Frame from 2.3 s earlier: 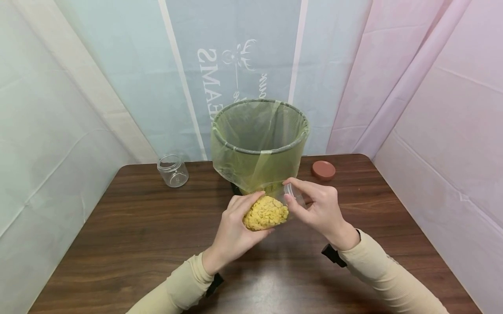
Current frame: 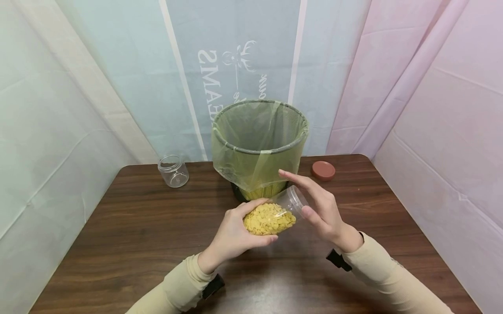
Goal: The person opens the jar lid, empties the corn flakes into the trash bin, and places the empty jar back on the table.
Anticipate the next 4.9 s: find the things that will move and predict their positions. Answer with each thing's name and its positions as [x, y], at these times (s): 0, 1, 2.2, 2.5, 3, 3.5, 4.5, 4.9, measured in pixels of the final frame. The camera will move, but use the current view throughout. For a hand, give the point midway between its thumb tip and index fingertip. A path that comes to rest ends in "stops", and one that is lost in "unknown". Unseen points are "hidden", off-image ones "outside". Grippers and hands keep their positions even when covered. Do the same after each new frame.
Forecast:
tall clear plastic jar: [273, 214] [268, 207] [272, 215] [272, 215] [272, 208] [270, 203] [274, 216] [273, 214]
clear plastic jar lid: [298, 200] [292, 193] [297, 201] [298, 201] [296, 196] [293, 190] [298, 198] [296, 195]
yellow corn flakes: [269, 219] [264, 211] [267, 218] [268, 218] [268, 213] [265, 208] [270, 222] [268, 219]
left hand: [279, 222] [271, 212] [276, 221] [277, 222] [278, 217] [274, 210] [279, 223] [279, 221]
right hand: [299, 191] [289, 186] [293, 205] [296, 207] [302, 179] [295, 182] [300, 194] [303, 185]

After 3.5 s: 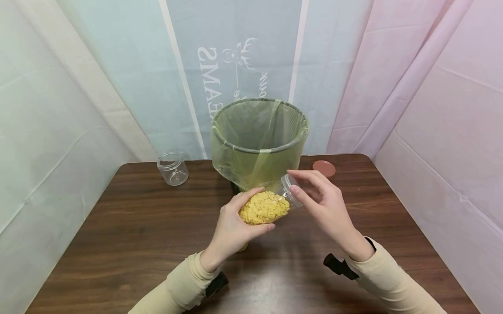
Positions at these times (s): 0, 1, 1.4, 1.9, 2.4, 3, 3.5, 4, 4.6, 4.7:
tall clear plastic jar: [269, 203] [273, 216] [272, 214] [270, 207] [270, 207] [272, 216] [268, 214] [262, 206] [249, 203] [246, 202]
clear plastic jar lid: [292, 190] [297, 198] [296, 195] [294, 193] [294, 193] [297, 198] [301, 193] [310, 189] [315, 191] [316, 192]
yellow corn flakes: [264, 208] [269, 222] [267, 219] [265, 213] [265, 212] [268, 222] [265, 221] [259, 213] [248, 209] [245, 207]
left hand: [273, 209] [278, 223] [278, 221] [276, 217] [275, 215] [277, 224] [274, 222] [266, 217] [254, 213] [252, 212]
right hand: [295, 182] [300, 195] [303, 185] [297, 182] [293, 188] [296, 192] [301, 190] [310, 186] [316, 191] [316, 192]

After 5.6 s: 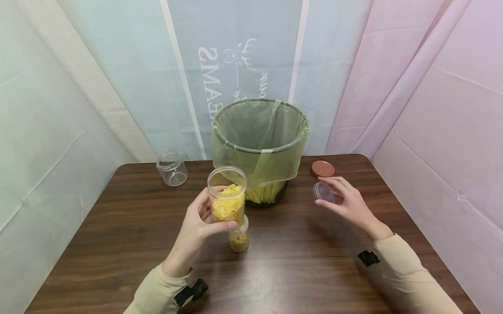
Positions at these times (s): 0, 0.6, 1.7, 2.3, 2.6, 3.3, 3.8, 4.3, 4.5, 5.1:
tall clear plastic jar: [227, 200] [215, 197] [201, 201] [200, 201] [201, 202] [204, 204] [204, 203] [205, 200] [206, 196] [207, 183]
yellow corn flakes: [227, 205] [216, 203] [203, 207] [203, 208] [202, 209] [206, 211] [206, 210] [208, 206] [208, 202] [209, 190]
left hand: [234, 208] [222, 206] [209, 207] [208, 208] [208, 209] [210, 211] [211, 211] [212, 206] [213, 203] [215, 190]
right hand: [324, 192] [326, 191] [327, 188] [328, 187] [328, 187] [329, 185] [329, 185] [333, 178] [331, 174] [328, 154]

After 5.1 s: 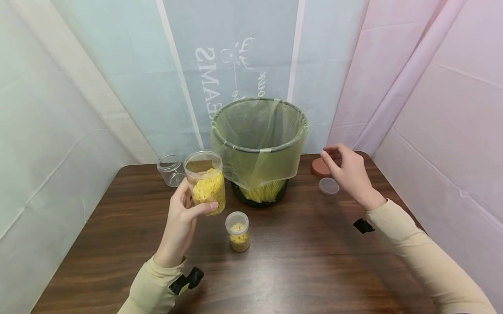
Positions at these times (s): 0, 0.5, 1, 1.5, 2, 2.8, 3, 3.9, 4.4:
tall clear plastic jar: [206, 183] [213, 172] [217, 165] [221, 156] [225, 140] [229, 125] [229, 119] stops
yellow corn flakes: [208, 190] [214, 179] [217, 172] [220, 164] [222, 147] [224, 131] [223, 125] [219, 123] [222, 120]
left hand: [214, 190] [220, 180] [224, 173] [226, 162] [228, 144] [230, 126] [231, 122] [220, 120] [218, 115]
right hand: [328, 152] [318, 137] [312, 128] stops

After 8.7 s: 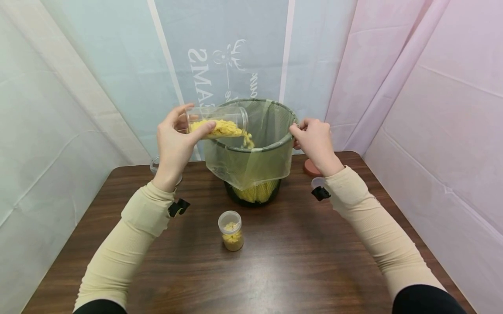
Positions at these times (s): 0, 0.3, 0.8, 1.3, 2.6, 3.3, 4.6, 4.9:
yellow corn flakes: [218, 129] [217, 130] [217, 129] [217, 128] [220, 128] [223, 131] [254, 190] [254, 190]

